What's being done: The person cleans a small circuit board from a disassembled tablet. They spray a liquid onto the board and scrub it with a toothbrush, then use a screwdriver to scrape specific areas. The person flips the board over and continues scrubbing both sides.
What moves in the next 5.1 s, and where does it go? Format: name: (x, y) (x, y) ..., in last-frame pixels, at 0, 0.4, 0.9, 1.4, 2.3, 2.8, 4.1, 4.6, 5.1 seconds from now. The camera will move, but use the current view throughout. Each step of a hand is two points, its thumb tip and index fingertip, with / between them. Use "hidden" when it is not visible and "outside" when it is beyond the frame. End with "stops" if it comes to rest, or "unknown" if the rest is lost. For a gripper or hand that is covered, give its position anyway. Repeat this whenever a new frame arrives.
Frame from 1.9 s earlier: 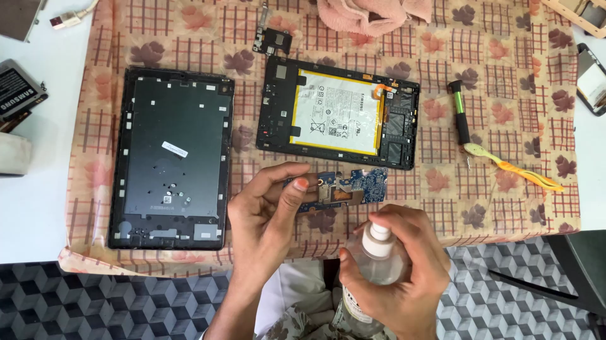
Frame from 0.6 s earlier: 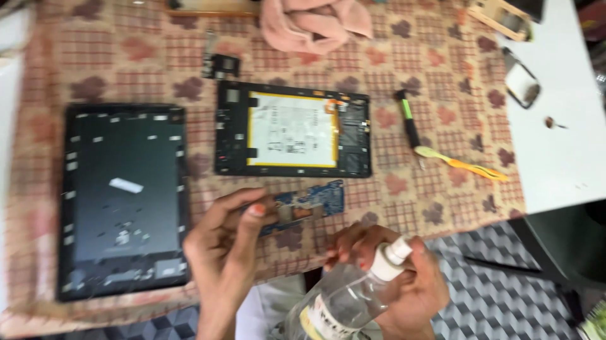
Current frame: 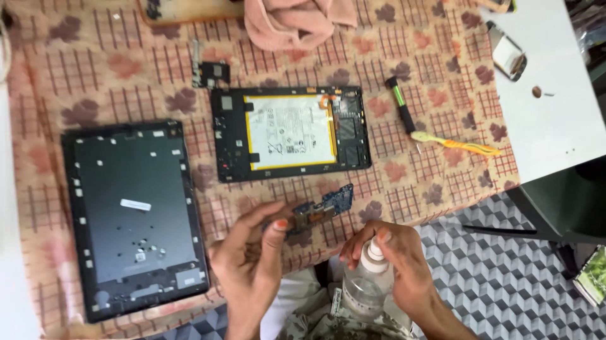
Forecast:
small blue circuit board: (317, 210) (318, 213) (317, 215) (318, 216) (317, 214) (313, 212) (305, 188) (299, 185) (301, 165)
large clear spray bottle with white and yellow label: (367, 281) (352, 279) (342, 287) (339, 292) (335, 299) (443, 254) outside stops
left hand: (279, 217)/(277, 201) (279, 222)/(278, 206) (275, 221)/(277, 207) (277, 223)/(278, 208) (273, 221)/(276, 208) (272, 215)/(276, 200) (294, 201)/(278, 177) (287, 198)/(273, 177) (288, 181)/(273, 161)
right hand: (385, 234)/(361, 259) (359, 244)/(343, 257) (357, 246)/(337, 265) (353, 249)/(338, 267) (364, 242)/(344, 265) (484, 207)/(487, 196) outside outside outside

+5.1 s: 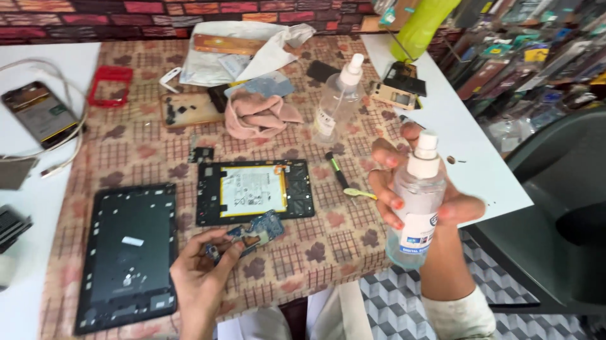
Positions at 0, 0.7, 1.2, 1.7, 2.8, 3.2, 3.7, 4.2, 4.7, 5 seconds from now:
small blue circuit board: (248, 236) (242, 245) (241, 247) (240, 244) (242, 244) (240, 241) (242, 239) (254, 258) (272, 287) (258, 251)
small clear spray bottle with white and blue label: (417, 208) (372, 216) (378, 225) (381, 240) (268, 265) (258, 267) (260, 266) (346, 239) (364, 118) (359, 120)
left hand: (237, 250)/(225, 233) (232, 258)/(219, 243) (231, 260)/(216, 244) (229, 258)/(215, 242) (220, 249)/(219, 234) (206, 249)/(219, 233) (202, 247)/(219, 232) (219, 326)/(238, 304) (219, 296)/(234, 279) (226, 251)/(230, 236)
right hand: (452, 210)/(413, 142) (409, 209)/(380, 137) (392, 242)/(401, 161) (403, 243)/(397, 173) (269, 275)/(264, 237) (262, 275)/(253, 240) (266, 274)/(260, 240) (383, 232)/(399, 217) (394, 136)/(399, 131) unknown

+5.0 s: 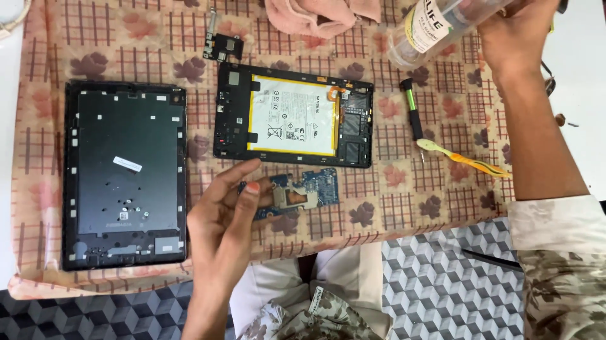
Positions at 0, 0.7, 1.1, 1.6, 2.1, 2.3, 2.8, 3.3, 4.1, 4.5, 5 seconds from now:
small blue circuit board: (294, 194) (302, 182) (278, 147) (292, 160) (329, 191) stops
small clear spray bottle with white and blue label: (493, 23) (467, 27) (467, 27) (467, 27) (467, 27) (467, 27) hidden hidden hidden hidden hidden
yellow and orange toothbrush: (462, 160) (470, 165) (564, 225) (482, 257) (402, 228) (384, 230) (357, 219) (355, 221) (367, 217) (334, 234) (328, 224)
left hand: (253, 188)/(257, 166) (278, 215)/(274, 164) (245, 200)/(231, 147) (260, 206)/(246, 157) (303, 218)/(298, 188) (305, 218)/(301, 196) (303, 221)/(307, 206) (303, 222)/(308, 208) (306, 222)/(309, 207) (308, 227)/(310, 212) (308, 226)/(308, 214)

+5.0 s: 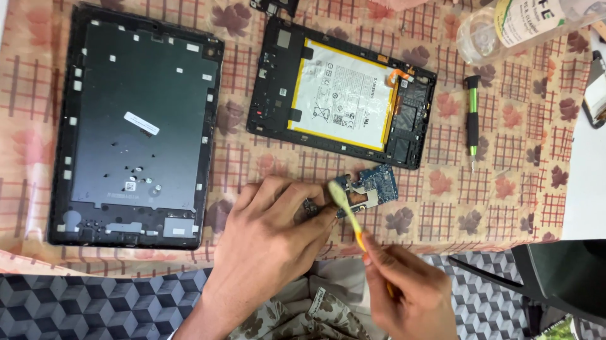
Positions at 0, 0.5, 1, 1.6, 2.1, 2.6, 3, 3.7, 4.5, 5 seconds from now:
yellow and orange toothbrush: (362, 241) (365, 240) (363, 243) (374, 240) (360, 256) (363, 250) (387, 246) (386, 250) (392, 255) (392, 255)
right hand: (377, 260)/(371, 233) (373, 266)/(368, 238) (368, 264)/(365, 235) (385, 265)/(381, 235) (380, 275)/(375, 248) (384, 268)/(376, 241) (394, 276)/(386, 249) (397, 272)/(394, 246) (394, 266)/(392, 238) (397, 276)/(394, 244)

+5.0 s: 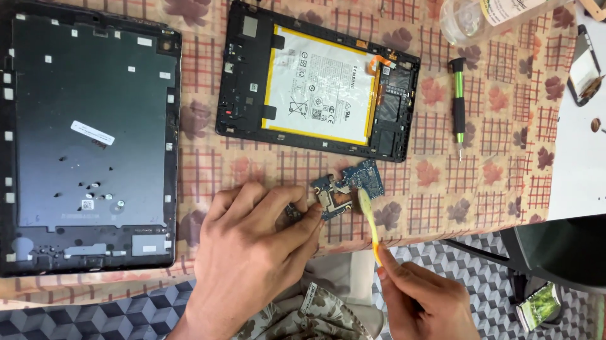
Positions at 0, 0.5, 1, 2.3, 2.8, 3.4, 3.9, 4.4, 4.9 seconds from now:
small blue circuit board: (337, 192) (338, 191) (338, 191) (336, 198) (338, 194) (334, 191) (294, 193) (314, 191) (307, 188)
yellow and orange toothbrush: (377, 249) (379, 245) (385, 238) (399, 212) (402, 234) (482, 241) (411, 255) (449, 246) (335, 219)
left hand: (312, 229)/(314, 216) (311, 230)/(314, 213) (311, 231)/(314, 217) (302, 230)/(309, 210) (322, 225)/(310, 210) (323, 208)/(316, 183) (280, 199)/(279, 164) (313, 212)/(313, 174) (313, 212)/(311, 171)
right hand: (383, 270)/(378, 237) (380, 264)/(377, 233) (397, 259)/(397, 232) (425, 236)/(406, 204) (417, 252)/(416, 225) (472, 259)/(475, 248) (416, 251)/(421, 253) (447, 264)/(443, 254) (345, 256)/(338, 225)

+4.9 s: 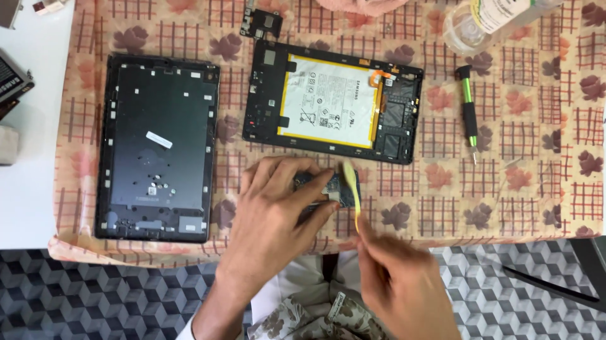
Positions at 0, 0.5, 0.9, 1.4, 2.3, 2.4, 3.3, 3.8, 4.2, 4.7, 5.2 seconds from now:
yellow and orange toothbrush: (358, 220) (371, 259) (364, 237) (376, 255) (385, 234) (383, 217) (381, 238) (360, 232) (355, 252) (358, 248) (364, 251)
right hand: (368, 254)/(361, 225) (372, 279)/(369, 248) (371, 284)/(369, 248) (379, 272)/(376, 246) (391, 265)/(389, 235) (392, 258)/(389, 227) (388, 270)/(384, 240) (362, 264)/(360, 233) (358, 272)/(354, 239) (362, 274)/(359, 240) (374, 268)/(370, 251)

